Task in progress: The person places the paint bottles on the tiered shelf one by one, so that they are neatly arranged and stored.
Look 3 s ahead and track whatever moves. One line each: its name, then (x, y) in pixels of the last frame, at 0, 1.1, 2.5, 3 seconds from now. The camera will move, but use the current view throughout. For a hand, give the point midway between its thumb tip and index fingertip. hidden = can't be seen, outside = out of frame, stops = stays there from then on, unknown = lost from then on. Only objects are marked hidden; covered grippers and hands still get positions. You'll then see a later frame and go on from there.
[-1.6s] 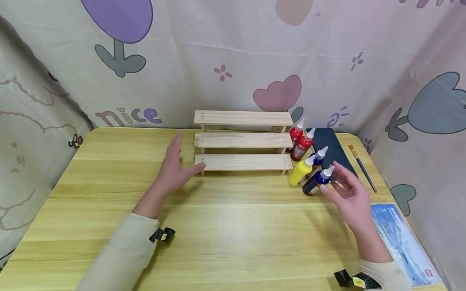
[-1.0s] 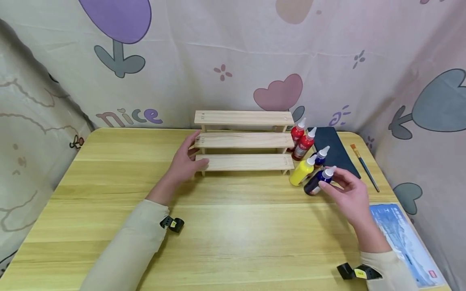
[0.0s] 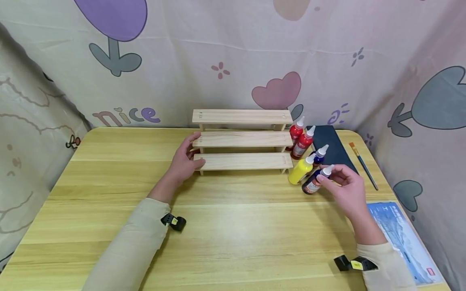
blue paint bottle: (316, 181) (318, 183) (274, 110) (243, 89)
right hand: (320, 174) (325, 175) (276, 94) (240, 70)

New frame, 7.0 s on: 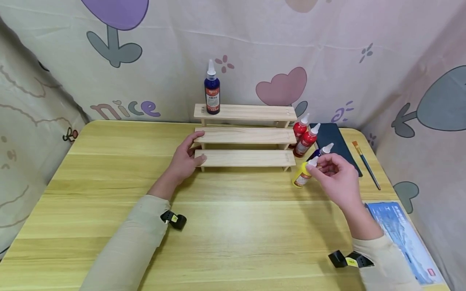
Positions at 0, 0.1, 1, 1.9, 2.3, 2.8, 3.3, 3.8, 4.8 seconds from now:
yellow paint bottle: (304, 174) (304, 175) (305, 176) (308, 149) (309, 121) (294, 93) (287, 93) stops
right hand: (310, 165) (310, 165) (307, 168) (314, 138) (314, 104) (296, 73) (286, 76) (283, 80) (308, 82)

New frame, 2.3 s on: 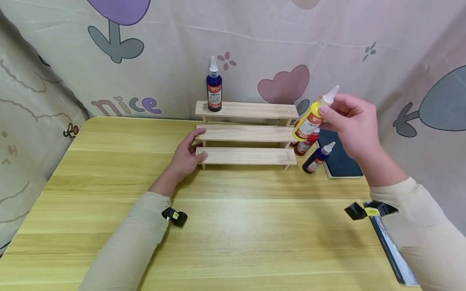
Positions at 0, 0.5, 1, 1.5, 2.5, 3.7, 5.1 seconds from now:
yellow paint bottle: (312, 120) (297, 91) (289, 91) stops
right hand: (317, 103) (299, 71) (289, 74) (286, 78) (312, 80) (328, 143) (326, 145)

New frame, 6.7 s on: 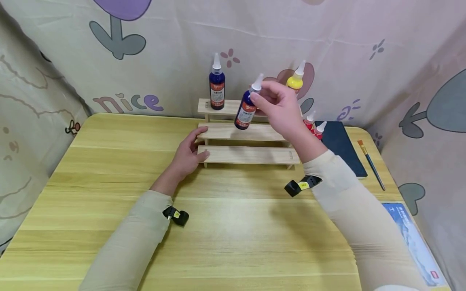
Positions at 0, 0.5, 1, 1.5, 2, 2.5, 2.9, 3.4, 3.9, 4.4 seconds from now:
blue paint bottle: (248, 107) (225, 115) (217, 118) stops
red paint bottle: (318, 132) (318, 132) (318, 132) (318, 132) (318, 132) (318, 132) (318, 132) (318, 132) (311, 141) (312, 141)
right hand: (248, 90) (220, 99) (208, 104) (209, 102) (225, 106) (241, 136) (273, 147) (321, 139) (318, 130) (313, 131)

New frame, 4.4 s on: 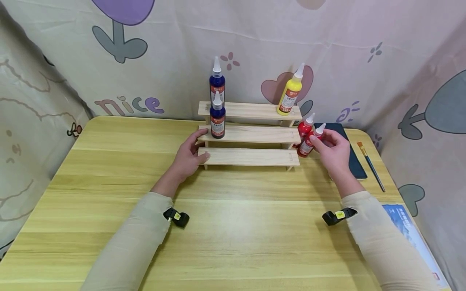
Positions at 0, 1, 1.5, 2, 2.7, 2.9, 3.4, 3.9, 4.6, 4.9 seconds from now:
red paint bottle: (310, 142) (318, 143) (319, 132) (298, 122) (288, 123) stops
right hand: (313, 133) (323, 133) (324, 118) (302, 107) (291, 109) (291, 110) (291, 108) (294, 107) (310, 113) (303, 122)

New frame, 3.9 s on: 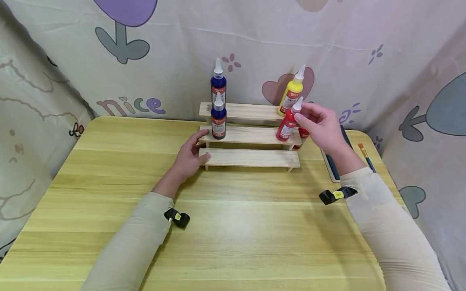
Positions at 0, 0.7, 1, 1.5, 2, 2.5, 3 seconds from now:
red paint bottle: (302, 135) (302, 135) (304, 132) (306, 132) (315, 142) (319, 148) (295, 149)
right hand: (295, 108) (311, 114) (304, 123) (306, 125) (319, 132) (324, 137) (301, 138)

